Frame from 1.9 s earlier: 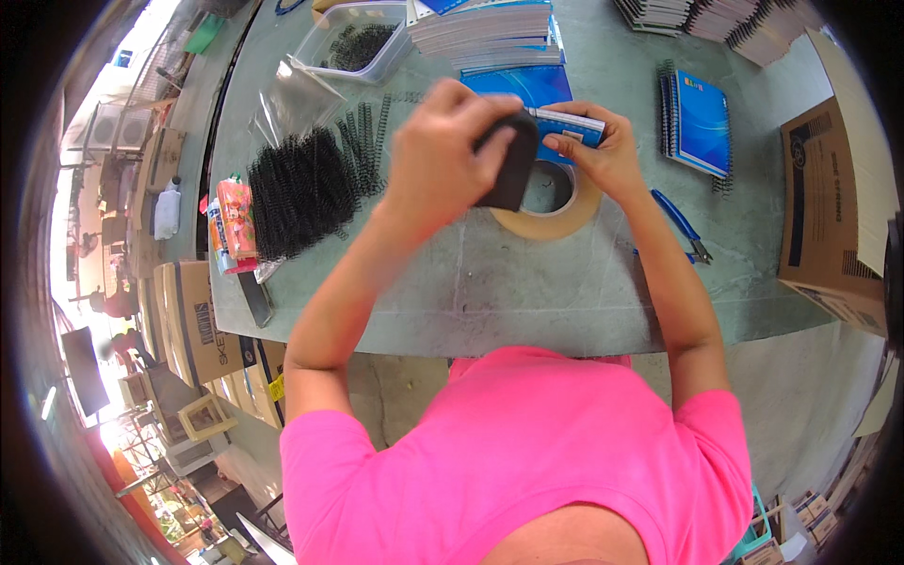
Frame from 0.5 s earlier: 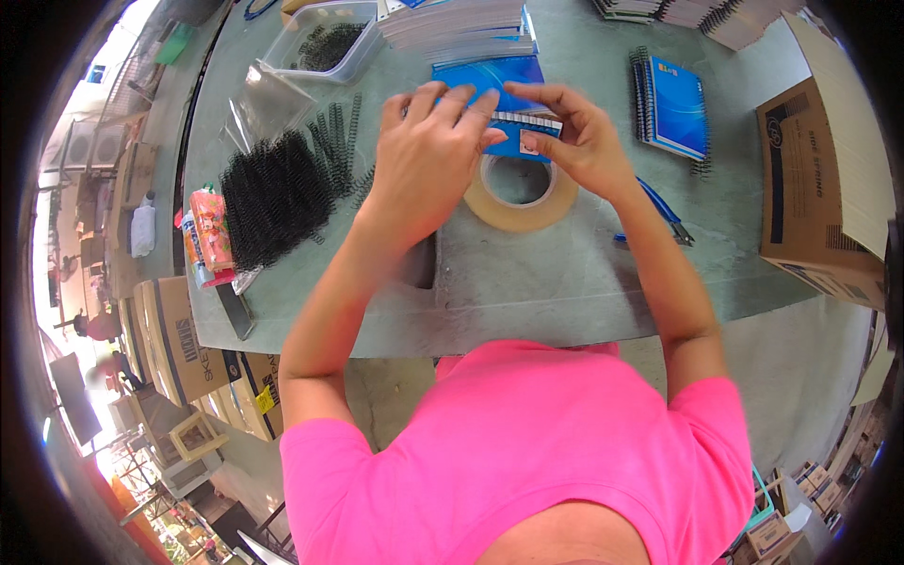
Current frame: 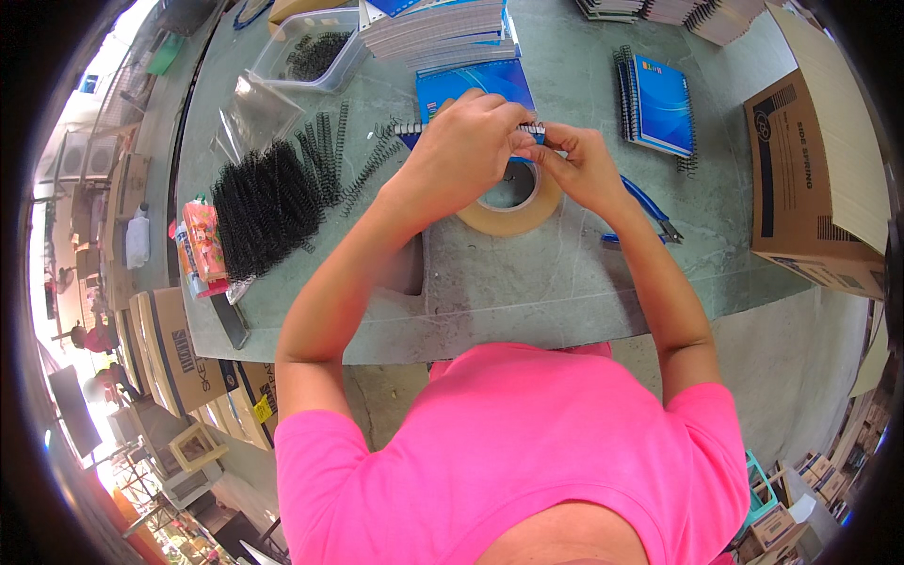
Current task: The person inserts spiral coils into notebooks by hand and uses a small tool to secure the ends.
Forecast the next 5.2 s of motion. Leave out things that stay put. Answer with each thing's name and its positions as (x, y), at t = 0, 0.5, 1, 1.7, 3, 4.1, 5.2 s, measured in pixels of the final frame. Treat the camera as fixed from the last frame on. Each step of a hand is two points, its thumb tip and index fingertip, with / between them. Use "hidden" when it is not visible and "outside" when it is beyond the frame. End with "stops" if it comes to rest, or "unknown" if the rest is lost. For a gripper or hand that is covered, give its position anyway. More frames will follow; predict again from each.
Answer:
blue notebook: (466, 140) (440, 144) (672, 101) (663, 97) stops
blue notebook: (469, 85) (469, 85) (469, 85) (478, 92) (472, 131) (479, 135) (469, 145)
black spiral coil: (459, 130) (440, 134) (635, 94) stops
black spiral coil: hidden hidden hidden hidden (347, 110) (379, 161) (376, 167)
left hand: (518, 139)/(521, 118) (527, 146)/(540, 133) (536, 136)/(541, 98) (450, 129)/(456, 100) (355, 129)/(348, 99) (441, 160)/(434, 132) (418, 131)/(406, 127)
right hand: (523, 155)/(519, 145) (525, 156)/(524, 146) (655, 121)/(667, 89) (622, 129)/(645, 99) (457, 128)/(457, 108) (463, 130)/(449, 115) (465, 140)/(449, 130)

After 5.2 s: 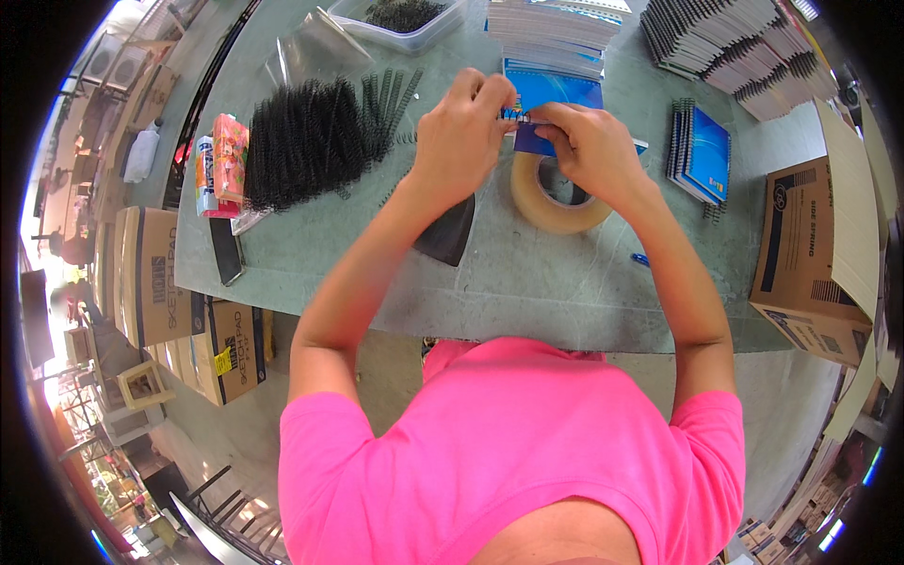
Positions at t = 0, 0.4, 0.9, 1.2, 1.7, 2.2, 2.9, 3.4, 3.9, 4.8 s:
black rubber pad: (448, 232) (448, 232) (444, 222) (489, 121) (550, 164) (571, 131) (445, 201) (405, 176) stops
blue notebook: (548, 138) (550, 142) (559, 144) (571, 128) (576, 139) (584, 138) (556, 130) (582, 130) (570, 134) (575, 137)
black spiral coil: (459, 129) (467, 121) (464, 120) (528, 100) (529, 112) (552, 96) (526, 95) (556, 95) (548, 114) (539, 120)
left hand: (513, 109)/(500, 102) (503, 126)/(491, 112) (448, 197)/(444, 165) (457, 99)/(452, 59) (522, 133)/(544, 109) (535, 100)/(556, 65) (436, 169)/(436, 145) (554, 120)/(547, 103) (565, 127)/(571, 108) (580, 130)/(577, 111)
right hand: (545, 133)/(533, 120) (537, 126)/(540, 110) (571, 133)/(574, 112) (586, 130)/(584, 116) (570, 138)/(567, 124) (580, 147)/(575, 123) (594, 151)/(592, 128) (616, 147)/(617, 147) (595, 137)/(588, 130) (597, 129)/(585, 124)

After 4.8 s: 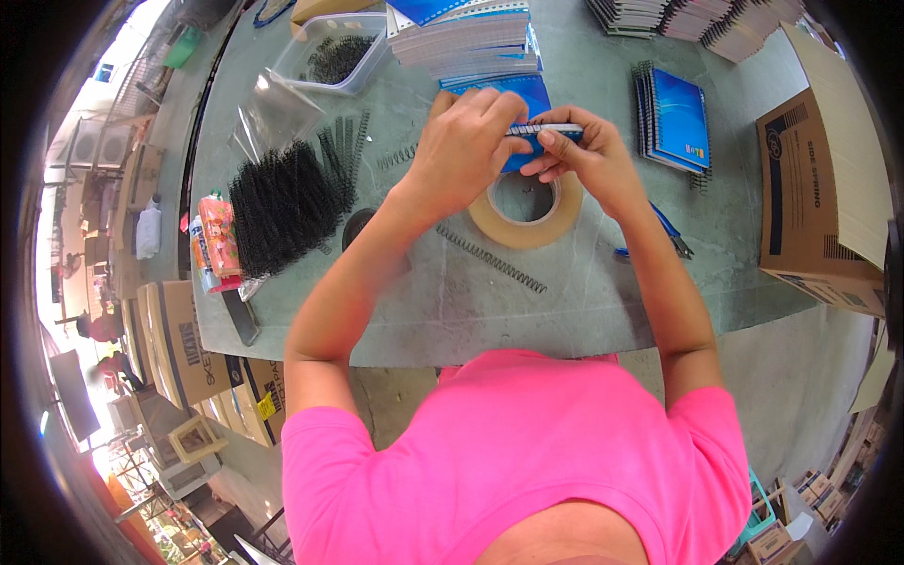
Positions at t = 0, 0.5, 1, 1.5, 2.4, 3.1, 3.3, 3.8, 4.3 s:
blue notebook: (517, 147) (502, 158) (510, 148) (509, 148) (528, 154) (484, 151) (483, 155) (662, 109) (691, 116)
black spiral coil: (473, 141) (474, 143) (459, 146) (480, 135) (507, 133) (477, 134) (480, 136) (653, 55) (645, 87)
left hand: (519, 139)/(511, 119) (514, 136)/(510, 124) (519, 133)/(505, 116) (496, 135)/(487, 106) (524, 139)/(507, 114) (565, 152)/(566, 139) (562, 154)/(564, 144) (624, 110)/(597, 41) (676, 153)/(665, 104)
right hand: (537, 132)/(527, 128) (539, 128)/(524, 130) (525, 130)/(518, 123) (525, 133)/(522, 118) (546, 142)/(536, 120) (557, 155)/(546, 148) (559, 161)/(551, 156) (695, 121)/(683, 94) (697, 132)/(698, 113)

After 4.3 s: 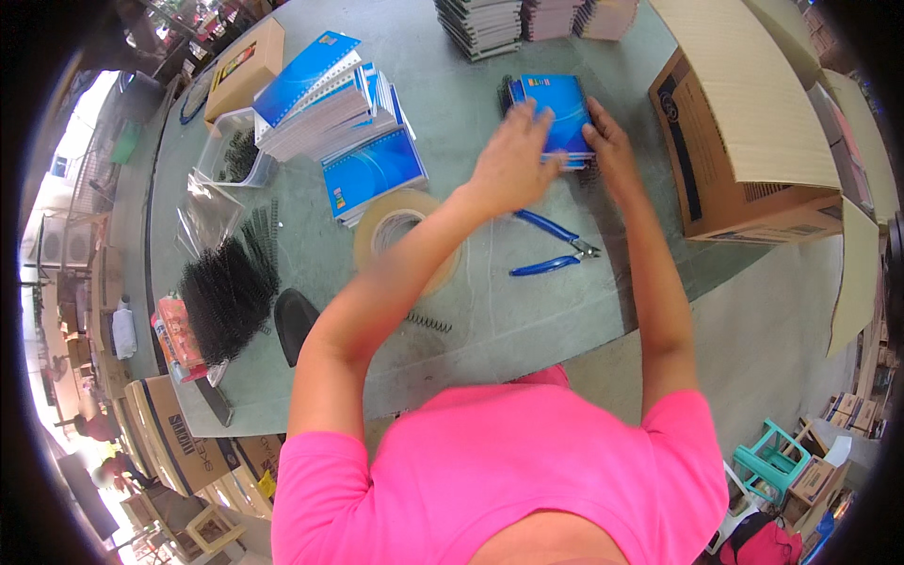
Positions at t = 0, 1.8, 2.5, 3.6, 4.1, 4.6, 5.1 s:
blue notebook: (373, 171) (370, 226) (374, 208) stops
black spiral coil: (511, 102) (514, 132) stops
black spiral coil: (428, 322) (468, 288) (378, 241) (328, 267) (330, 272) (353, 267) (320, 246)
left hand: (557, 156)/(537, 110) (452, 327)/(457, 301) (361, 263)/(333, 217) (305, 240)/(319, 228) (304, 260)/(328, 256) (324, 248)/(318, 236) (311, 208)/(315, 204)
right hand: (583, 126)/(583, 105) (374, 230)/(371, 205) (368, 224)/(364, 200) (368, 205)/(357, 196) (357, 216)/(349, 208) (359, 214)/(350, 203) (358, 209)/(351, 198)

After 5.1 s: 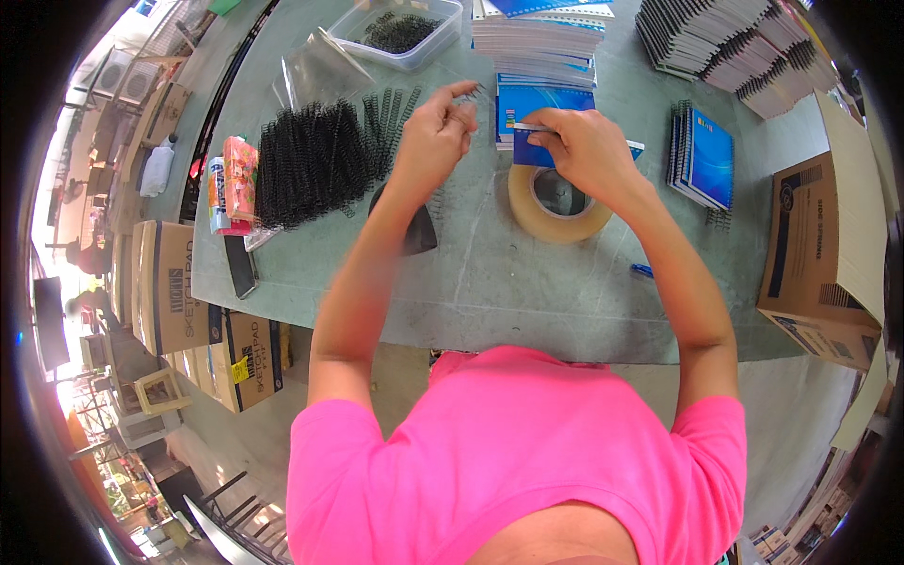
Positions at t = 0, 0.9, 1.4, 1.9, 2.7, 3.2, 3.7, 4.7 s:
black rubber pad: (414, 229) (414, 229) (414, 229) (414, 229) (414, 229) (405, 222) (477, 218) (551, 171)
blue notebook: (545, 147) (543, 154) (537, 157) (537, 154) (539, 157) (539, 157) (556, 142) (579, 160)
black spiral coil: (446, 155) (459, 199) (452, 150) (469, 138) (475, 129) (459, 134) (469, 116) (507, 134)
left hand: (476, 114)/(472, 112) (499, 140)/(502, 170) (491, 150)/(481, 128) (494, 149)/(484, 122) (494, 117)/(492, 117) (400, 210)/(378, 192) (458, 199)/(448, 154) (526, 145)/(539, 116)
right hand: (531, 138)/(525, 125) (535, 151)/(521, 137) (528, 146)/(523, 126) (529, 154)/(534, 140) (520, 138)/(517, 127) (523, 143)/(522, 128) (570, 141)/(568, 129) (569, 156)/(566, 144)

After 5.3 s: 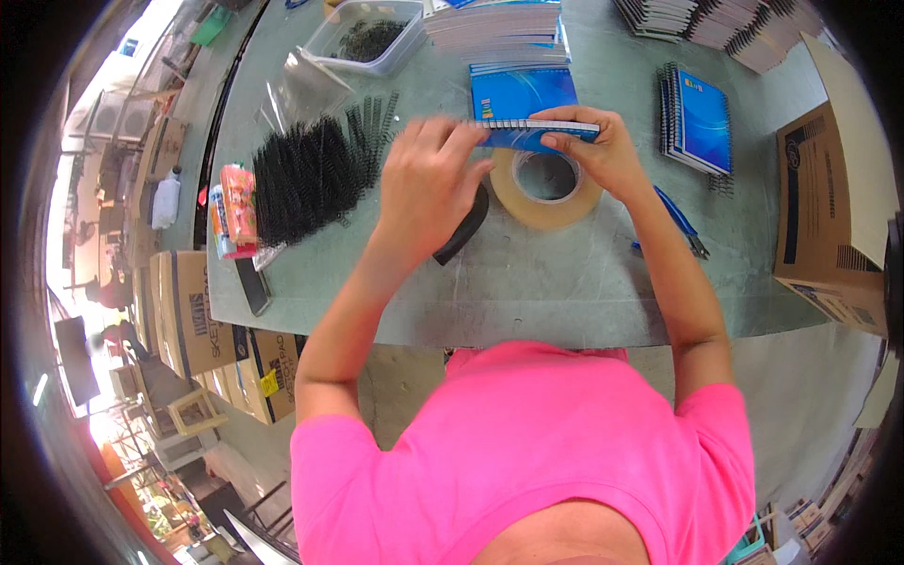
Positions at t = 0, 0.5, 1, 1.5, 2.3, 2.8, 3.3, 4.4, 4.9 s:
black rubber pad: (466, 226) (466, 226) (446, 231) (487, 173) (543, 173) (517, 211) (429, 171) stops
blue notebook: (531, 137) (532, 142) (525, 136) (540, 137) (564, 132) (555, 139) (542, 138) (483, 132) (699, 90)
black spiral coil: (489, 124) (482, 131) (484, 110) (480, 125) (482, 111) (495, 139) (523, 125) (485, 118) (703, 99)
left hand: (478, 164)/(477, 142) (510, 141)/(493, 126) (435, 215)/(438, 174) (469, 129)/(471, 101) (522, 121)/(537, 96) (523, 161)/(525, 135) (523, 133)/(517, 112) (571, 144)/(579, 126) (587, 87)/(591, 39)
right hand: (541, 143)/(530, 124) (539, 145)/(525, 126) (571, 139)/(563, 116) (555, 131)/(553, 125) (578, 114)/(551, 121) (573, 111)/(544, 121) (552, 127)/(539, 115) (565, 150)/(561, 142) (684, 126)/(692, 91)

